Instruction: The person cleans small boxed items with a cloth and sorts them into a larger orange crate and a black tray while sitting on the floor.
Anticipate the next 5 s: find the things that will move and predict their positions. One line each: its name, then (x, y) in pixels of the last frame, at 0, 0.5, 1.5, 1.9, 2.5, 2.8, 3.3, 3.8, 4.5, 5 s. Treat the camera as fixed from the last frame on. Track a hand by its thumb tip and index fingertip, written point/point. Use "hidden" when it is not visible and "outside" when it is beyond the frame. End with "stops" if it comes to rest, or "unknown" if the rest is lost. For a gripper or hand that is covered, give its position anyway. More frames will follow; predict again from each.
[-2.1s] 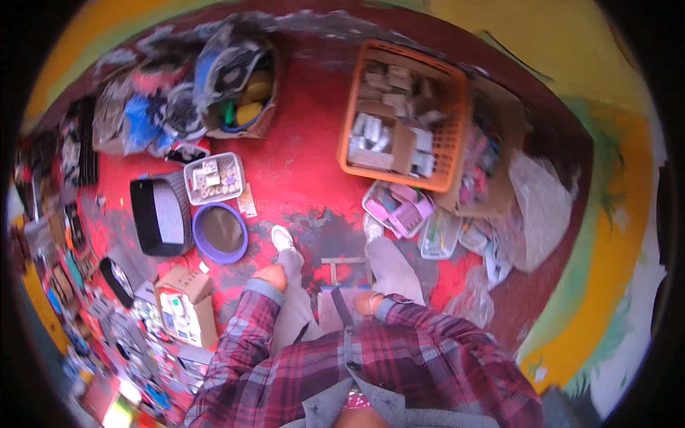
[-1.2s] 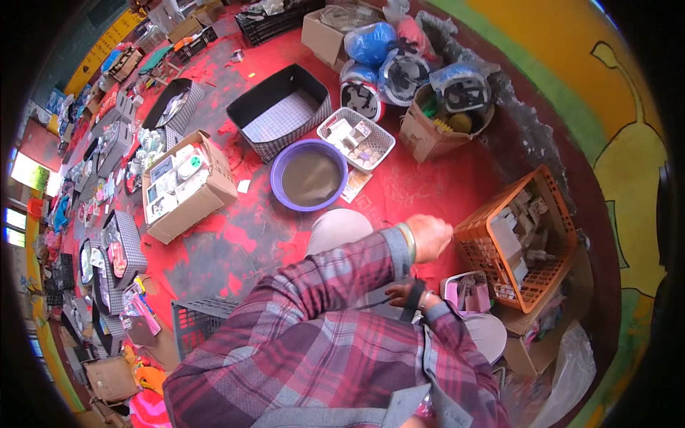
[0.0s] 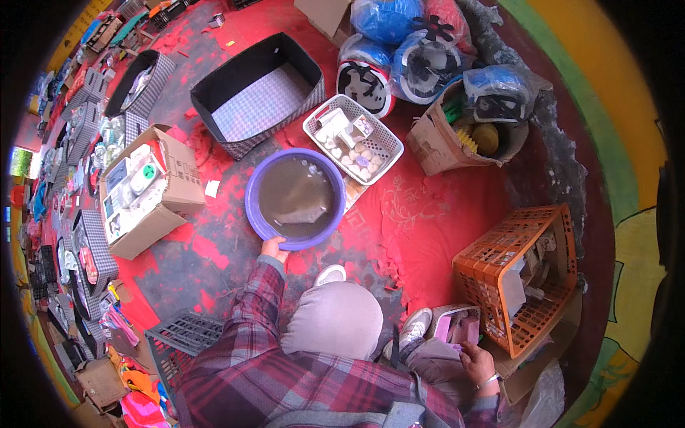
purple plastic basin: (295, 199) (366, 241) (424, 255) (424, 255) (424, 255) (424, 255) (424, 255) (419, 255) (420, 247) (377, 191)
black checkered fabric tray: (258, 95) (258, 95) (258, 95) (244, 113) (262, 222) (263, 249) stops
grey cloth: hidden hidden hidden hidden hidden hidden hidden (419, 260) (445, 249) (395, 208)
left hand: (283, 238)/(285, 229) (329, 265)/(334, 257) (313, 149)/(305, 136) (243, 172)/(241, 172) (262, 284)/(257, 279) (267, 339)/(263, 335) (356, 237)/(356, 236) (379, 253)/(380, 250) (372, 250)/(377, 243) (327, 215)/(332, 206)
right hand: (463, 355)/(465, 345) (461, 357)/(463, 346) (462, 350)/(463, 340) (459, 352)/(463, 340) (477, 360)/(480, 351) (457, 304)/(460, 292) (407, 270)/(432, 244) (415, 268)/(417, 261) (451, 246)/(448, 235) (388, 175)/(386, 176)

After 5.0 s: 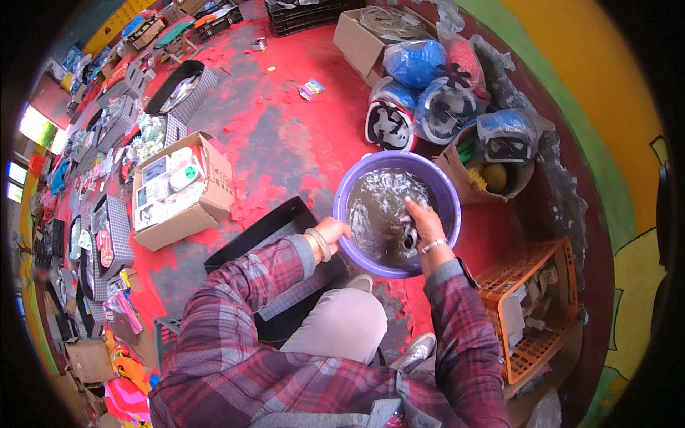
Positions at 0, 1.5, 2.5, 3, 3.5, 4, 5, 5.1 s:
purple plastic basin: (396, 214) (308, 148) (319, 150) stops
grey cloth: (410, 230) (444, 306) (445, 248) (348, 165) (294, 100) (290, 88) (295, 109) (294, 111)
left hand: (351, 232)/(355, 226) (296, 174)/(299, 173) (322, 156)/(330, 158) (338, 136)/(348, 141) (296, 87)/(300, 91) (292, 68)/(294, 84) (284, 96)/(290, 94) (281, 95)/(286, 95)
right hand: (407, 201)/(405, 203) (462, 301)/(450, 292) (467, 235)/(453, 229) (349, 194)/(371, 149) (470, 361)/(468, 355) (474, 356)/(472, 350) (479, 353)/(478, 347) (479, 353)/(478, 347)

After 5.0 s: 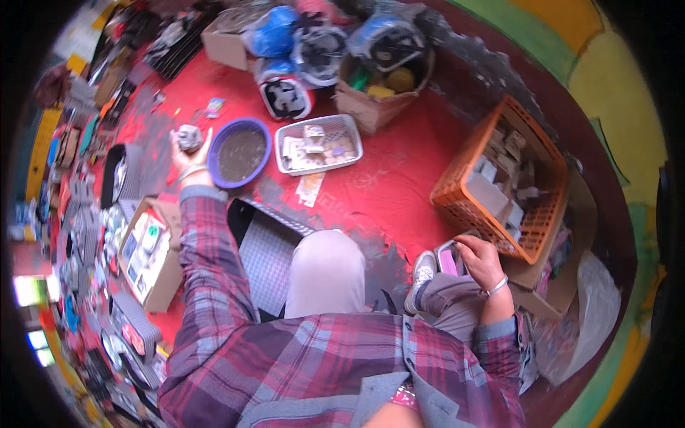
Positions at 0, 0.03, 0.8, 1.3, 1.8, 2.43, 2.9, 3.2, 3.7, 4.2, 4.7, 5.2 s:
grey cloth: (189, 138) (190, 140) (175, 149) (157, 153) (208, 156) (262, 137) (386, 151) (483, 257) (533, 264) (500, 279) (549, 260) (539, 265)
white basket with pink items: (451, 258) (451, 258) (451, 258) (459, 270) (446, 274) (424, 347) (454, 367) hidden hidden hidden hidden hidden
orange plastic crate: (503, 180) (503, 180) (503, 180) (503, 180) (503, 180) (503, 180) (503, 180) (503, 180) (503, 180) (513, 186) (479, 219) (456, 233)
left hand: (175, 134)/(180, 130) (174, 136)/(177, 133) (172, 138)/(178, 135) (150, 139)/(157, 136) (202, 134)/(210, 135) (258, 115)/(267, 117) (381, 130)/(402, 131) (479, 222)/(489, 234) (477, 204)/(477, 189) (468, 228)/(467, 218) (421, 278)/(421, 272) (409, 258)/(400, 253)
right hand: (459, 247)/(457, 241) (459, 246)/(457, 240) (517, 288)/(512, 287) (462, 305)/(460, 307) (447, 312)/(447, 315) (422, 376)/(418, 378) (514, 357)/(517, 352) (481, 294)/(509, 271) (544, 259)/(544, 245) (515, 264)/(504, 255) (571, 261)/(566, 246) (561, 267)/(562, 248)

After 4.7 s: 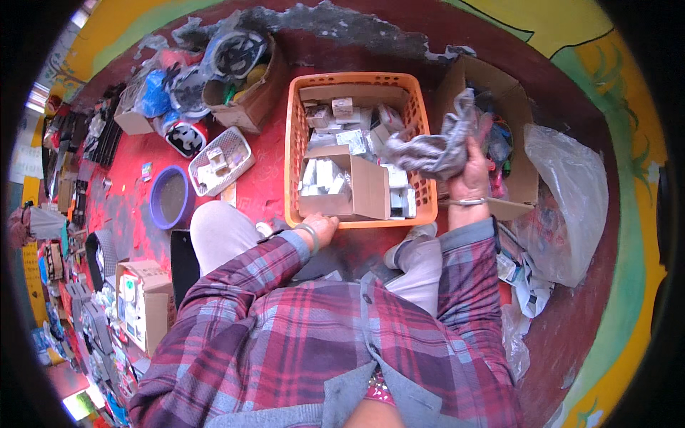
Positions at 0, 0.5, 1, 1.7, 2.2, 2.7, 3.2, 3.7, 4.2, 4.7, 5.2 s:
grey cloth: (437, 147) (408, 154) (366, 215) (343, 214) (359, 213) (289, 198) (307, 189) (316, 183) (295, 197) (369, 155) (317, 195)
orange plastic crate: (360, 151) (334, 173) stops
small white box in plastic wrap: hidden hidden (327, 167) (324, 194) (318, 197) (304, 192) (308, 191) (322, 202) (310, 206) (317, 192) (321, 196)
left hand: (328, 231)/(330, 226) (304, 216)/(298, 216) (314, 267)/(322, 251) (310, 241)/(313, 239) (270, 181)/(315, 175) (287, 192)/(317, 176) (279, 177)/(314, 168) (292, 181)/(331, 179) (294, 182)/(322, 176) (291, 181)/(316, 177) (311, 191)/(313, 178)
right hand: (467, 132)/(451, 121) (435, 140)/(429, 121) (361, 195)/(349, 182) (332, 198)/(334, 186) (359, 173)/(353, 170) (301, 210)/(299, 185) (318, 198)/(318, 169) (320, 183)/(323, 158) (308, 194)/(308, 169) (395, 146)/(374, 135) (322, 193)/(322, 174)

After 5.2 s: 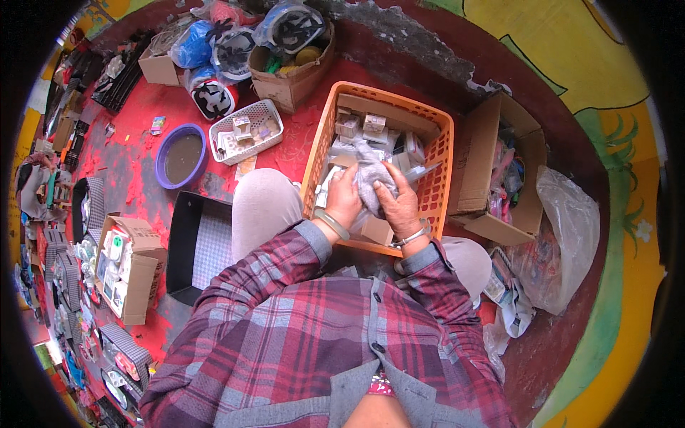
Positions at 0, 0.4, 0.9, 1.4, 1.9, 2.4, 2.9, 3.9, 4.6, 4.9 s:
grey cloth: (375, 184) (406, 176) (352, 193) (437, 164) (398, 174) (380, 167) (359, 179) (391, 191) (374, 179) (396, 172)
small white box in plastic wrap: (364, 187) (382, 180) (365, 180) (395, 176) (386, 205) (367, 194) (353, 189) (377, 194) (366, 196) (378, 197)
left hand: (363, 179)/(366, 167) (374, 172)/(379, 157) (346, 158)/(381, 156) (391, 206)/(397, 174) (381, 220)/(394, 187) (360, 173)/(374, 169) (354, 167)/(368, 165) (374, 176)/(381, 172) (368, 178)/(376, 171) (379, 185)/(387, 177)
right hand: (381, 183)/(384, 166) (410, 171)/(401, 169) (358, 200)/(371, 167) (441, 163)/(425, 154) (402, 174)/(398, 169) (390, 170)/(385, 154) (366, 197)/(368, 172) (380, 180)/(372, 174) (374, 196)/(382, 166) (394, 176)/(403, 163)

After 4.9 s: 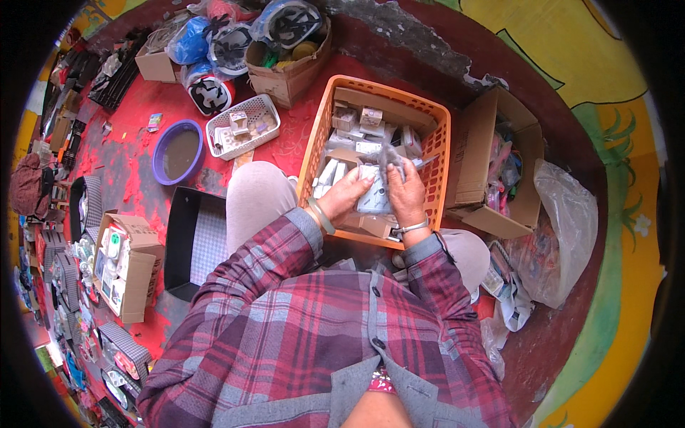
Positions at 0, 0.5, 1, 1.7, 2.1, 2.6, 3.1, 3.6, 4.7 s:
grey cloth: (391, 164) (387, 157) (370, 139) (384, 177) (385, 157) (364, 204) (388, 177) (397, 179) (341, 163)
small white box in plastic wrap: (372, 189) (360, 175) (291, 150) (313, 129) (362, 162) (351, 138) (377, 154) (373, 187) (336, 179)
left hand: (373, 177)/(381, 169) (347, 160)/(355, 151) (277, 149)/(278, 134) (302, 128)/(304, 120) (365, 157)/(358, 152) (339, 133)/(341, 131) (364, 155)/(364, 145) (374, 179)/(383, 169) (322, 153)/(346, 151)
right hand: (389, 168)/(397, 155) (387, 169)/(377, 157) (379, 137)/(365, 120) (409, 158)/(383, 152) (385, 161)/(382, 154) (365, 182)/(356, 187) (401, 160)/(388, 155) (401, 167)/(396, 160) (351, 202)/(344, 178)

